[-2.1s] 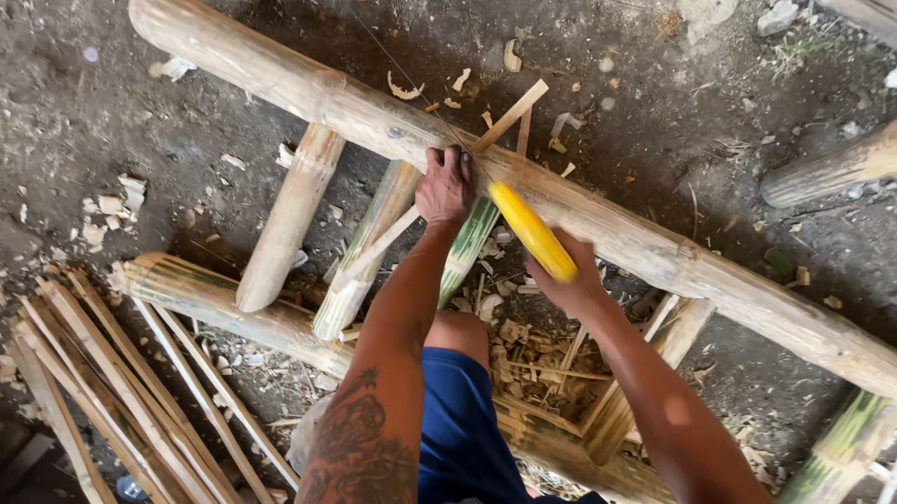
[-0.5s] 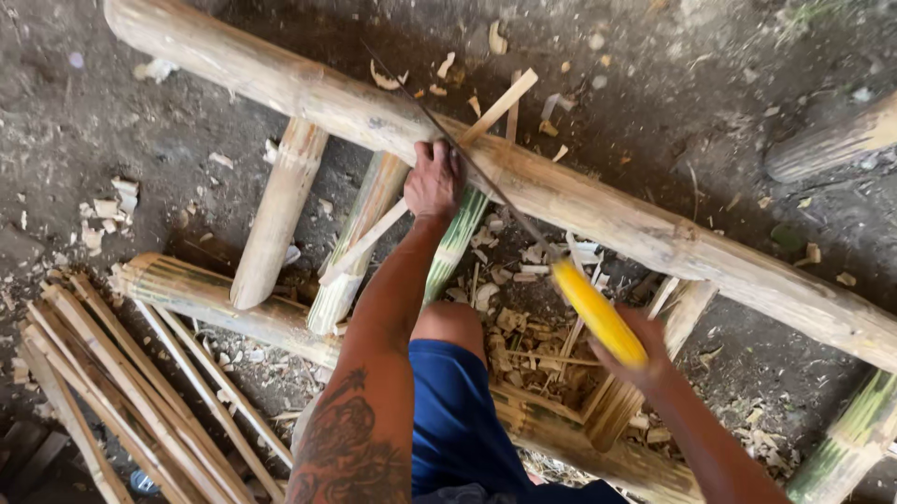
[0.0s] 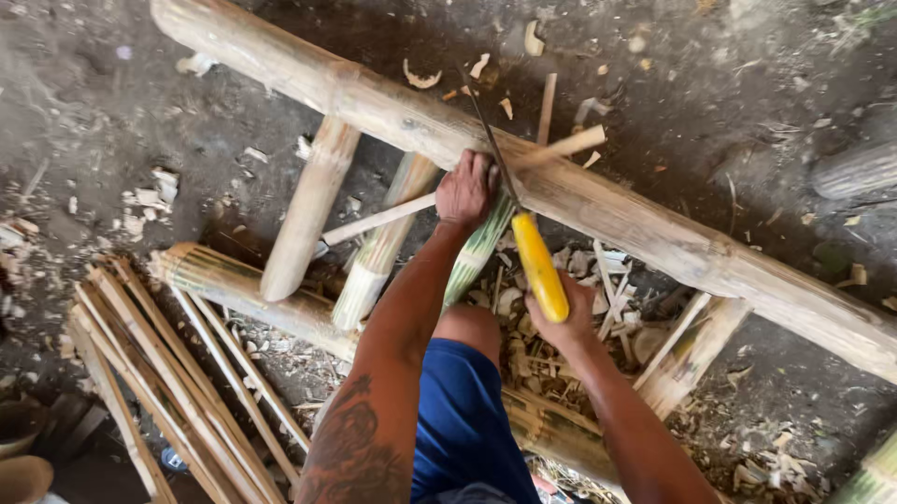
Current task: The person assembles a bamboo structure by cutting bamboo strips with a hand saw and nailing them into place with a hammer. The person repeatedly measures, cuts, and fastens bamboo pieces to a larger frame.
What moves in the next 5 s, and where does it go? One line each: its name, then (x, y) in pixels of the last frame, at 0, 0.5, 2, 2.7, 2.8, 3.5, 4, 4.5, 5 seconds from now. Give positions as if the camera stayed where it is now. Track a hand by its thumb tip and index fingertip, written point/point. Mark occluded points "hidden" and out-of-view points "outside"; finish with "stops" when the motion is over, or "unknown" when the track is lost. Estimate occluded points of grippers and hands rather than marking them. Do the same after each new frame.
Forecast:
hand saw with yellow handle: (523, 224) (597, 339) (544, 255) (571, 289) (559, 272) (557, 226) (552, 267) (541, 271) (529, 235)
thin flat bamboo strip: (462, 188) (460, 174) (422, 211) (417, 211) (416, 216) (422, 198) (423, 199) stops
left hand: (498, 169)/(487, 163) (484, 153)/(476, 148) (486, 163)/(464, 178) (486, 162)/(466, 178) (484, 165)/(467, 166) (474, 155)/(463, 155) (385, 210)/(390, 207) (499, 171)/(486, 168) (498, 168)/(478, 171)
right hand: (530, 292)/(536, 283) (618, 412)/(620, 393) (557, 316)/(559, 307) (594, 356)/(595, 347) (580, 327)/(582, 314) (574, 289)/(576, 282) (563, 328)/(566, 320) (549, 329)/(553, 321) (547, 314)/(550, 311)

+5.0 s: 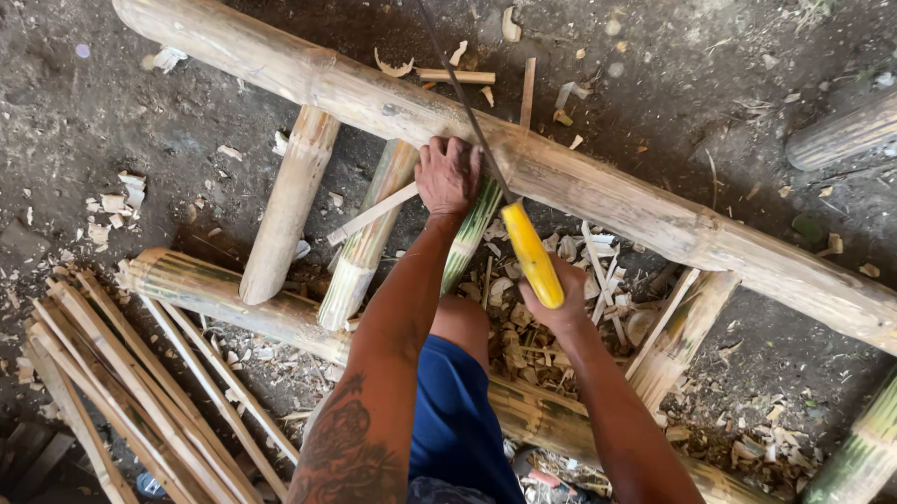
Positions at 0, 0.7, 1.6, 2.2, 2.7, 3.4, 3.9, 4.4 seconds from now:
hand saw with yellow handle: (512, 210) (553, 278) (545, 249) (530, 240) (503, 198) (674, 224) (781, 281) (781, 281)
thin flat bamboo strip: (411, 190) (410, 189) (474, 162) (475, 151) (470, 142) (481, 157) (576, 364) (541, 482)
left hand: (479, 151)/(460, 155) (472, 141)/(453, 147) (456, 192)/(449, 175) (470, 150)/(473, 159) (463, 141)/(442, 172) (462, 178)/(456, 170) (530, 340)/(542, 323) (492, 441)/(503, 426)
right hand: (532, 288)/(535, 285) (567, 345)/(569, 331) (556, 325)/(559, 322) (539, 310)/(540, 304) (520, 267)/(522, 261) (665, 323)/(695, 304) (676, 379)/(693, 361) (558, 464)/(563, 444)

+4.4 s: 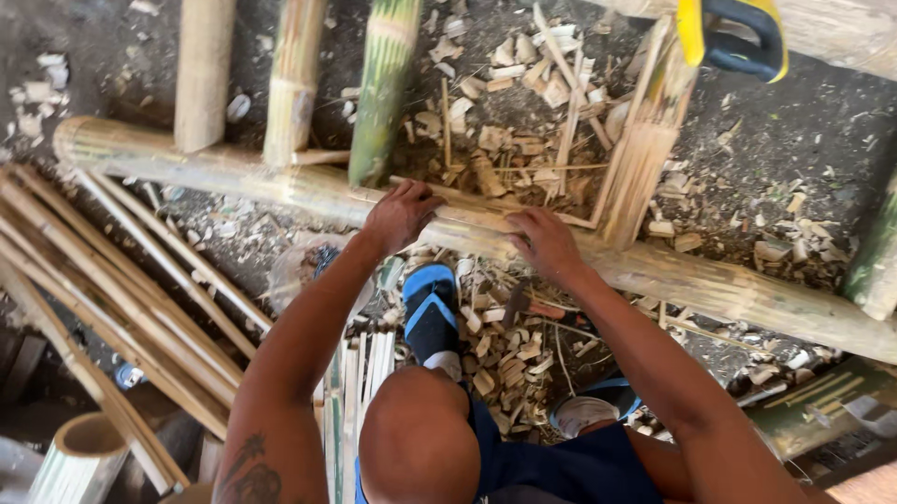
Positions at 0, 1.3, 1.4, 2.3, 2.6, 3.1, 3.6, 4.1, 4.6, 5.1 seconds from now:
thin flat bamboo strip: (474, 210) (455, 231) (455, 231) (466, 216) (467, 221) (464, 219) (457, 211) (434, 227) stops
claw hammer with black grip: (552, 312) (562, 289) (571, 260) (572, 271) (556, 272) (567, 276) (554, 259) (493, 276) (488, 269) (496, 264)
left hand: (435, 220)/(444, 202) (345, 227)/(342, 227) (396, 222)/(399, 217) (519, 232)/(517, 229) (517, 233)/(514, 230) (517, 236)/(516, 232) (516, 232)/(514, 228) (341, 271)/(329, 271) (344, 287)/(331, 284) (313, 281)/(304, 274)
right hand: (509, 236)/(509, 215) (557, 299)/(568, 286) (561, 284)/(574, 274) (572, 310)/(579, 288) (559, 304)/(566, 292) (563, 305)/(572, 292) (557, 299)/(564, 297) (492, 305)/(503, 301) (483, 302)/(491, 302) (491, 297)/(497, 297)

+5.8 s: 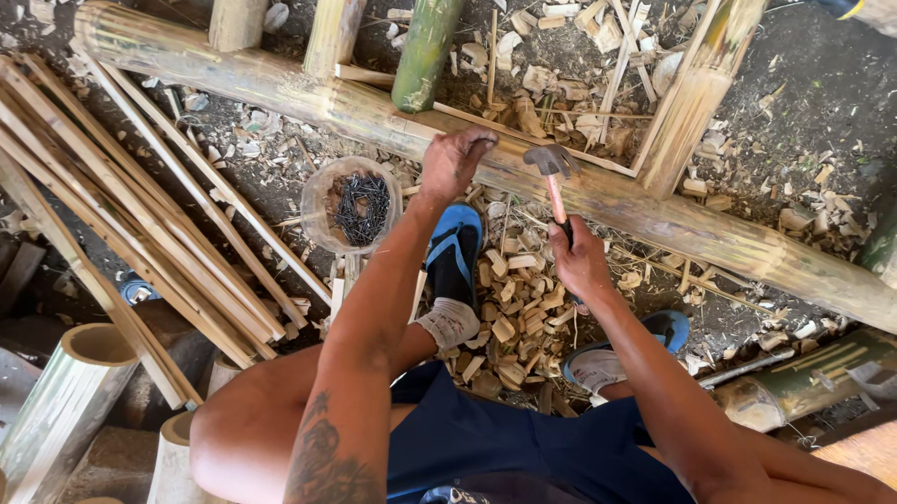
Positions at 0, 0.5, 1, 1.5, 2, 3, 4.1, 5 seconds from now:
claw hammer with black grip: (558, 207) (547, 194) (544, 192) (527, 194) (519, 182) (443, 170) (449, 155) (436, 145)
left hand: (488, 144)/(490, 140) (488, 149)/(489, 144) (482, 154)/(487, 144) (485, 155)/(487, 145) (474, 159)/(478, 142) (353, 219)/(346, 219) (384, 115)/(384, 113) (385, 118)/(385, 112)
right hand: (551, 227)/(555, 228) (545, 218)/(549, 219) (542, 211)/(543, 205) (537, 219)/(543, 205) (515, 208)/(523, 197) (439, 198)/(449, 176) (452, 181)/(456, 164) (433, 154)/(431, 142)

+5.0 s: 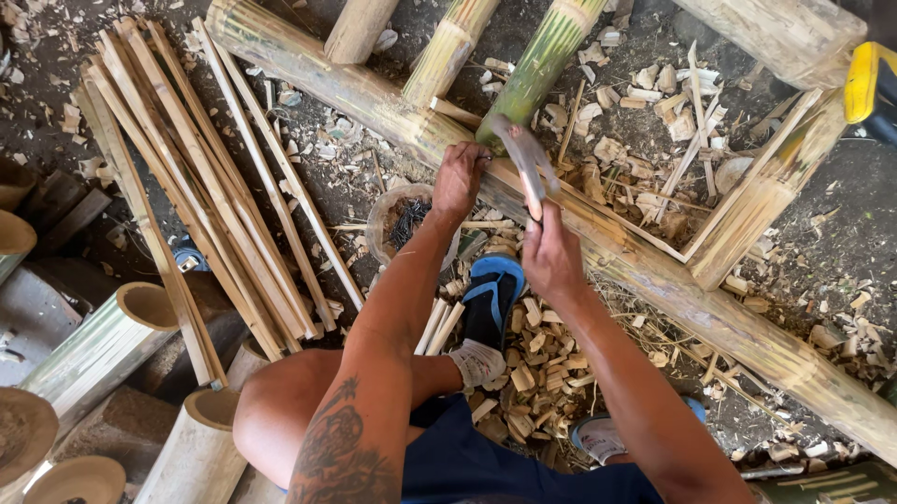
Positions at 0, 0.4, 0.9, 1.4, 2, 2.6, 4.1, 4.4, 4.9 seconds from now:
thin flat bamboo strip: (554, 204) (553, 197) (564, 68) (562, 63) (567, 72) stops
claw hammer with black grip: (534, 199) (616, 191) (631, 180) (616, 159) (651, 13) (646, 21) (536, 203) (533, 195) (561, 206)
left hand: (483, 161)/(484, 156) (554, 218)/(566, 192) (539, 96)/(554, 103) (542, 83)/(569, 81) (536, 110)/(541, 109) (553, 106)/(555, 104) (546, 121)/(540, 31) stops
right hand: (530, 207)/(529, 195) (610, 223)/(610, 219) (624, 198)/(620, 193) (607, 170)/(605, 174) (643, 37)/(637, 45) (633, 42)/(626, 47) (534, 217)/(538, 220) (530, 213)/(543, 211) (561, 214)/(551, 212)

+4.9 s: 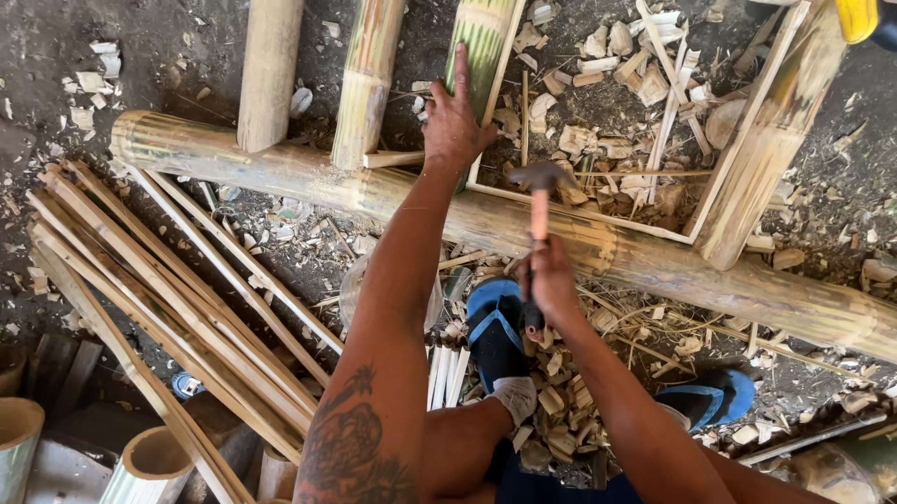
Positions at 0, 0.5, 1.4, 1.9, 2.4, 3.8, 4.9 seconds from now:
thin flat bamboo strip: (496, 81) (498, 86) (503, 60) (500, 75) (494, 70) (487, 55) (490, 60)
claw hammer with black grip: (540, 231) (584, 240) (577, 224) (527, 220) (513, 214) (568, 43) (610, 60)
left hand: (493, 130)/(456, 43) (492, 130)/(453, 47) (492, 127)/(452, 43) (493, 124)/(453, 45) (491, 125)/(449, 46) (507, 13)/outside (506, 15)/outside
right hand: (542, 242)/(532, 239) (565, 234)/(547, 230) (551, 224)/(538, 218) (522, 219)/(512, 223) (514, 220)/(504, 230) (577, 51)/(552, 54) (588, 47)/(572, 47)

